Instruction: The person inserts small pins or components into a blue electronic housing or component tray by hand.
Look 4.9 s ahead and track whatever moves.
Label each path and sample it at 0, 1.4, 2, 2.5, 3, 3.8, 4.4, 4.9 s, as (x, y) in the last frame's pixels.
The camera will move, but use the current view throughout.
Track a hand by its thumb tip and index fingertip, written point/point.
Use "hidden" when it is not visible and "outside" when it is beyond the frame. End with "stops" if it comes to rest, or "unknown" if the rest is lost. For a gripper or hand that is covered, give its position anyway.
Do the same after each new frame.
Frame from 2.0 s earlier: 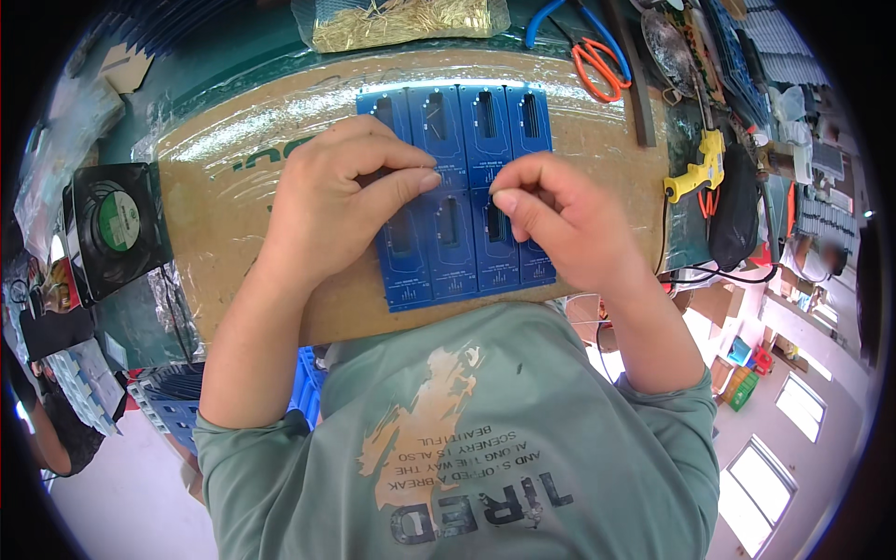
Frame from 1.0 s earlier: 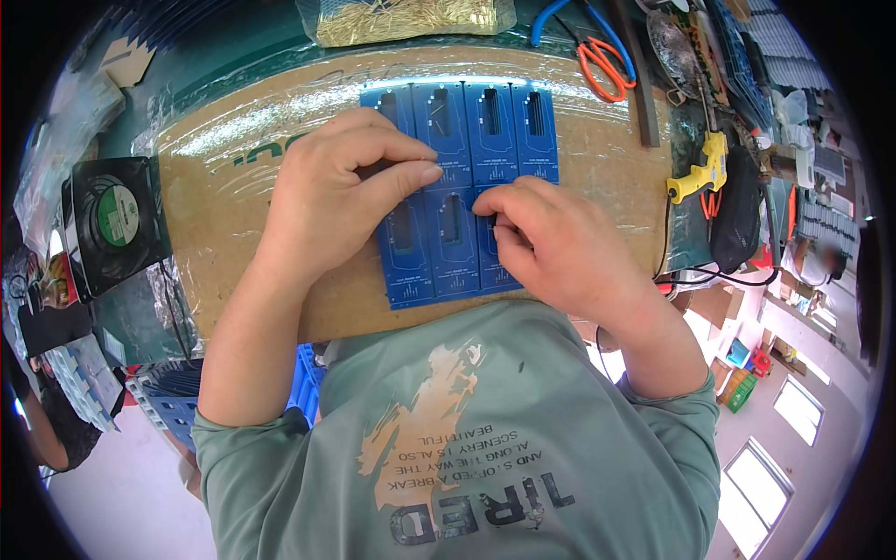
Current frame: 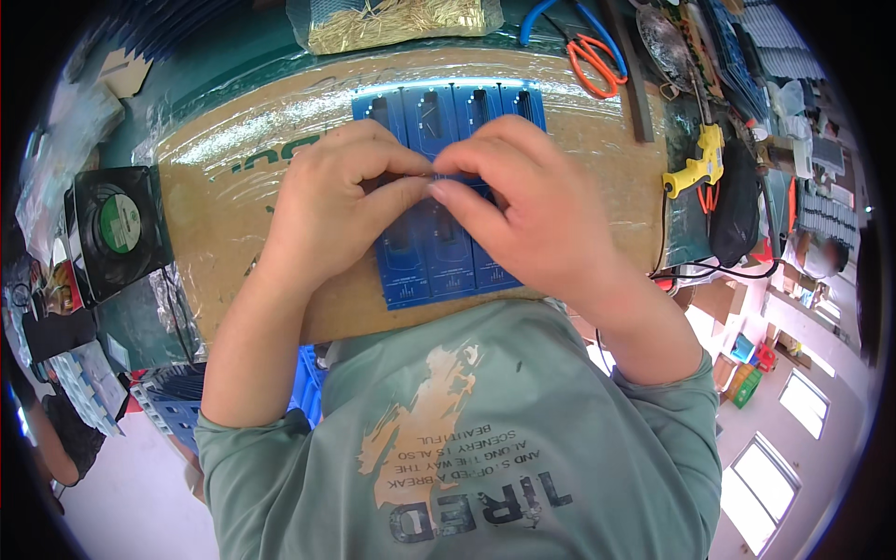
left hand: (423, 186)/(421, 168) (421, 180)/(420, 161) (421, 186)/(421, 171) (432, 198)/(430, 172) (414, 176)/(414, 155) (389, 117)/(384, 106) (378, 25)/(357, 14) (373, 7)/(355, 7)
right hand: (447, 197)/(457, 172) (493, 235)/(503, 225) (443, 184)/(453, 175) (563, 188)/(563, 180) (545, 223)/(530, 206) (536, 226)/(530, 219) (530, 218)/(537, 209) (572, 192)/(573, 185)

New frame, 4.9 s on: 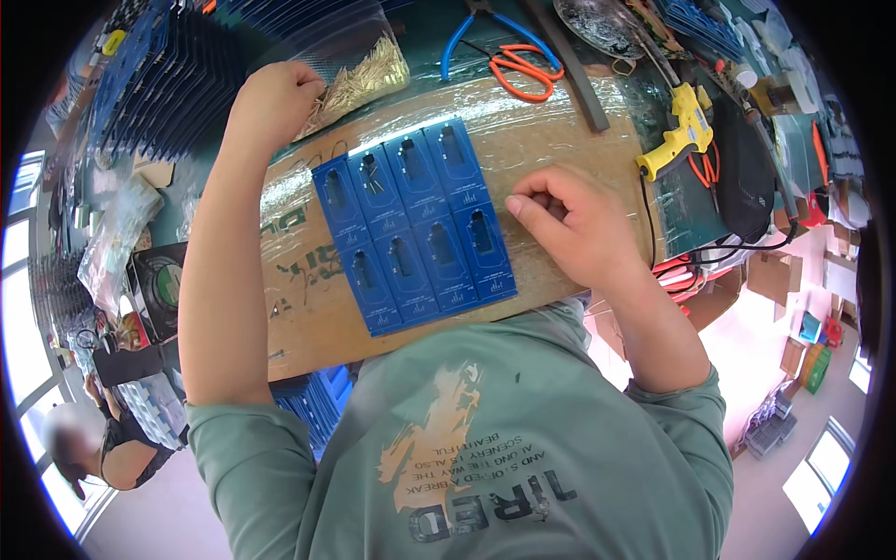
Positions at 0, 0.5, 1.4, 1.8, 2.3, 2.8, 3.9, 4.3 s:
small brass pin: hidden hidden (424, 190) (426, 196) (434, 187) (486, 217) (480, 232) hidden
small bunch of brass pins: (321, 95) (316, 93) (420, 187) (421, 193) (426, 193) (399, 169) (418, 177) (430, 189)
left hand: (322, 88)/(312, 89) (313, 90)/(301, 92) (412, 179)/(424, 191) (412, 188)/(426, 196) (413, 190)/(425, 199) (376, 172)/(398, 176) (396, 181)/(412, 186) (416, 185)/(435, 187)
right hand: (516, 206)/(523, 197) (498, 199)/(501, 190) (438, 216)/(433, 181) (440, 215)/(436, 187) (446, 198)/(444, 185) (495, 218)/(496, 211) (489, 244)/(495, 231) (433, 204)/(444, 168)

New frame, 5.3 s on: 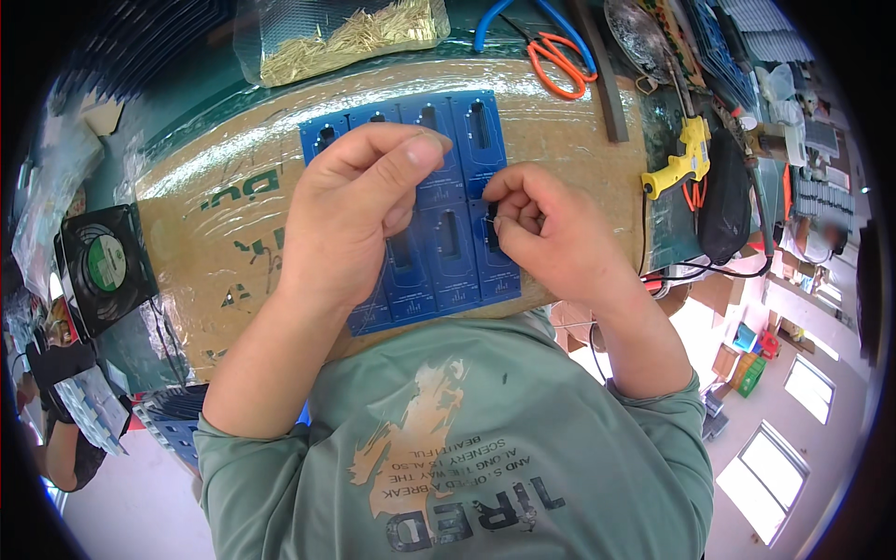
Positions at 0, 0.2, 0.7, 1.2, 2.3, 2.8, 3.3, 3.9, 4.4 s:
small bunch of brass pins: (442, 144) (446, 147) (444, 147) (443, 145) (437, 141) (439, 144) (441, 144) (455, 157) (456, 170)
left hand: (418, 143)/(434, 146) (420, 146)/(435, 149) (415, 143)/(443, 154) (411, 144)/(443, 151) (413, 141)/(437, 141) (410, 143)/(438, 143) (419, 143)/(439, 144) (427, 154)/(449, 160) (437, 162)/(456, 178)
right hand: (506, 227)/(495, 197) (497, 226)/(491, 198) (494, 227)/(497, 208) (491, 228)/(499, 208) (509, 206)/(513, 205) (504, 218)/(510, 216) (500, 224)/(508, 221) (493, 221)/(504, 202) (466, 205)/(463, 150)

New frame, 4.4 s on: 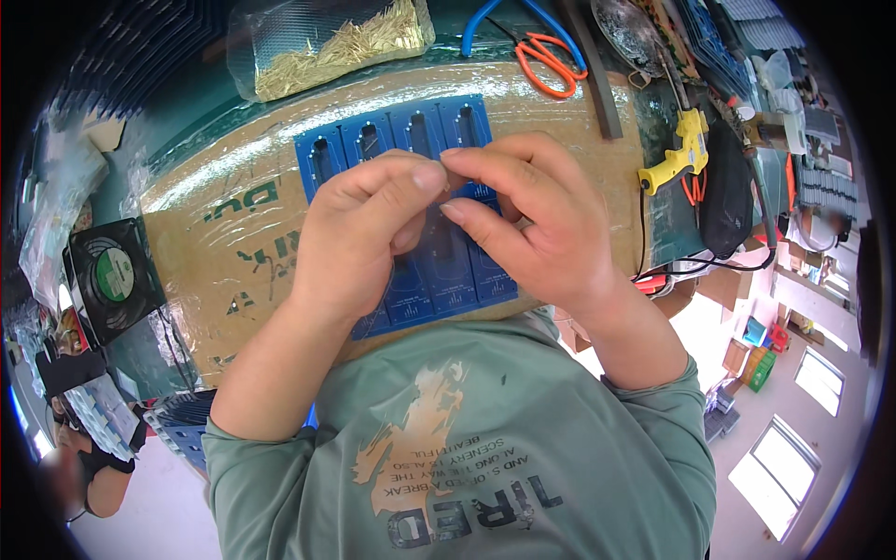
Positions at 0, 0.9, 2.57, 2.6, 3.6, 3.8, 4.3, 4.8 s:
small brass pin: hidden (471, 182) (482, 204) (483, 201) hidden hidden hidden hidden
left hand: (426, 169)/(446, 184) (430, 190)/(444, 194) (343, 104)/(354, 104) (332, 89)/(340, 90) (524, 405)/(487, 414) (527, 409)/(490, 412) (508, 375)/(500, 360) unknown
right hand: (458, 209)/(450, 156) (483, 194)/(484, 182) (494, 214)/(502, 205) (494, 212)/(503, 203) (506, 350)/(502, 345) (500, 362)/(495, 351) (511, 334)/(521, 323) (692, 177)/(677, 176)

